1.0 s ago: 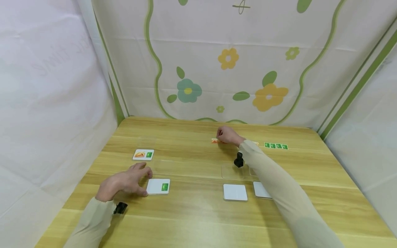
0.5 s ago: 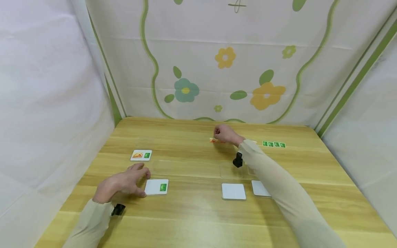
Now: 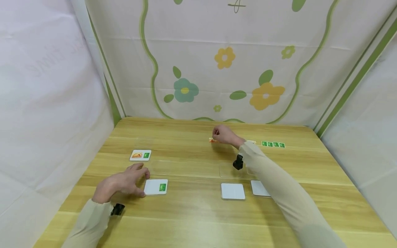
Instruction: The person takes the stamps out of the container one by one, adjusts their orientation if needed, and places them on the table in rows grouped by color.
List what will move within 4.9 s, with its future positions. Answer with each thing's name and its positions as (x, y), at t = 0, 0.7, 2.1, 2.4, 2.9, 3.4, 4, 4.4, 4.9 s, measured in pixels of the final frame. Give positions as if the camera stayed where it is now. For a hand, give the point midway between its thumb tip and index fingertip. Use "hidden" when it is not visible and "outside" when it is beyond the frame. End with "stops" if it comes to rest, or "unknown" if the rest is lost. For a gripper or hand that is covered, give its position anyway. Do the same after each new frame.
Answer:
right hand: (214, 137) (207, 139) (192, 150) (188, 154) (183, 160) (177, 165) (169, 172) (167, 176) (162, 181)

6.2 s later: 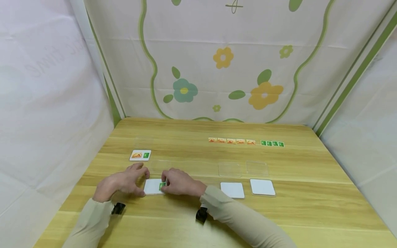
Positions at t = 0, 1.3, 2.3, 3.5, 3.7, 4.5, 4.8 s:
green postage stamp: (162, 187) (161, 187) (166, 179) (180, 170) (182, 169) (189, 164) (193, 162)
right hand: (161, 188) (162, 185) (168, 178) (182, 169) (183, 168) (191, 163) (195, 160)

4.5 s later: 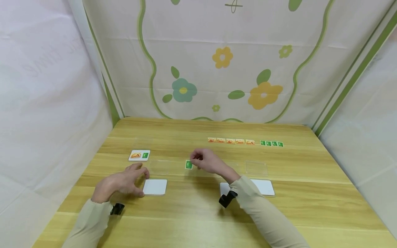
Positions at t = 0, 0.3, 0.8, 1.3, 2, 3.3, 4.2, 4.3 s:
green postage stamp: (189, 165) (193, 162) (198, 161) (203, 158) (214, 153) (237, 145) (249, 143) (251, 142)
right hand: (190, 163) (194, 160) (200, 158) (204, 156) (216, 151) (240, 143) (253, 140) (254, 140)

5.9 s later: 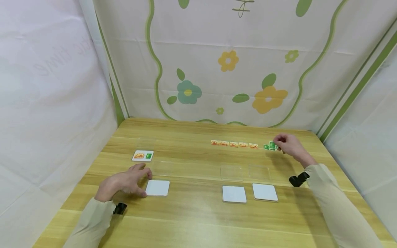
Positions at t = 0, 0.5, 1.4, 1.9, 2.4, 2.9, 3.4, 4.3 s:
green postage stamp: (273, 146) (278, 146) (285, 146) (288, 148) stops
right hand: (275, 142) (280, 141) (289, 142) (291, 144) (294, 145) stops

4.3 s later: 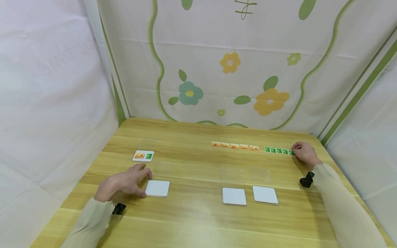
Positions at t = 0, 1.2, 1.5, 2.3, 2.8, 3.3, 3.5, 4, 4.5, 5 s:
left hand: (146, 191) (148, 179) (147, 174) (147, 163) (145, 159) (143, 153) (142, 150) (142, 146) (140, 145) (138, 146)
right hand: (295, 150) (293, 145) (291, 142) (280, 137) (272, 135) (262, 135) (258, 135) (248, 136) (243, 135) (237, 136)

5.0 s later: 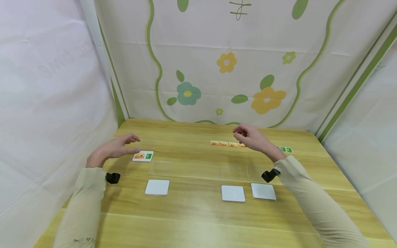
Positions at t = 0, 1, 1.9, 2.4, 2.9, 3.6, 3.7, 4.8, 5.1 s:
left hand: (138, 146) (135, 153) (136, 155) stops
right hand: (234, 135) (217, 139) (203, 143) (197, 145) (187, 149) (176, 153) (175, 154) (159, 157) (156, 156)

